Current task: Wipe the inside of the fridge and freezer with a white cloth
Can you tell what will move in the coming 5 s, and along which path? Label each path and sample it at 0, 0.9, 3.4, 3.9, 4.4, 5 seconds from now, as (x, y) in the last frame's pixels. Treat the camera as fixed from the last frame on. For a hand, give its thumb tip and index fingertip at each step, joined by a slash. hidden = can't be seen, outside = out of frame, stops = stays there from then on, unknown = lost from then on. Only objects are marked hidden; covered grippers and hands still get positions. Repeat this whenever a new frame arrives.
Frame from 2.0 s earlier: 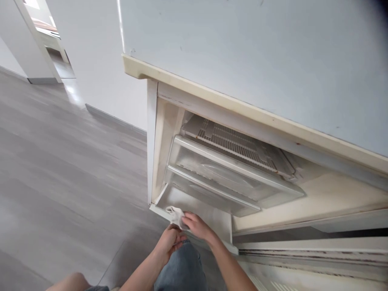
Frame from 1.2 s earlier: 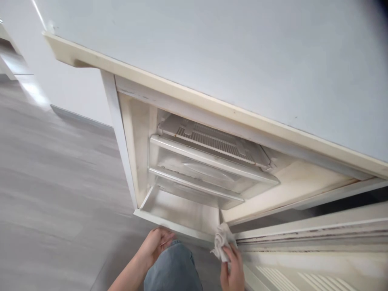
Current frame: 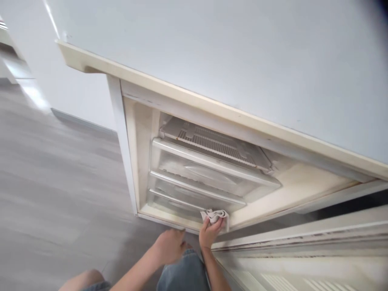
white cloth: (215, 216) (189, 214) (141, 214) (157, 220) (203, 234) (333, 210)
left hand: (185, 244)/(185, 240) (173, 259)/(172, 237) unknown
right hand: (209, 220)/(223, 216) (193, 222)/(184, 212) (148, 221)/(136, 212) (160, 228)/(154, 219) (205, 234)/(202, 234) (295, 210)/(328, 204)

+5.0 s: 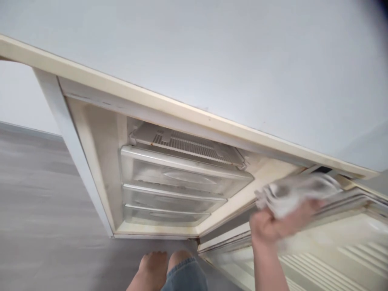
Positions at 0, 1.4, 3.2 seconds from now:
white cloth: (294, 195) (199, 231) (361, 180)
left hand: (161, 271)/(165, 261) (157, 276)/(163, 270) unknown
right hand: (267, 200)/(289, 190) (197, 241)/(196, 229) (379, 176)/(351, 185)

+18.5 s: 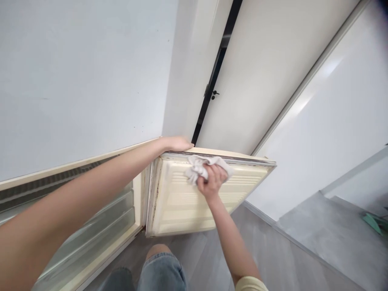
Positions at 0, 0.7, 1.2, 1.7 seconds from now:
white cloth: (205, 169) (237, 201) (235, 196) (230, 186)
right hand: (203, 175)/(204, 166) (238, 198)/(239, 198) unknown

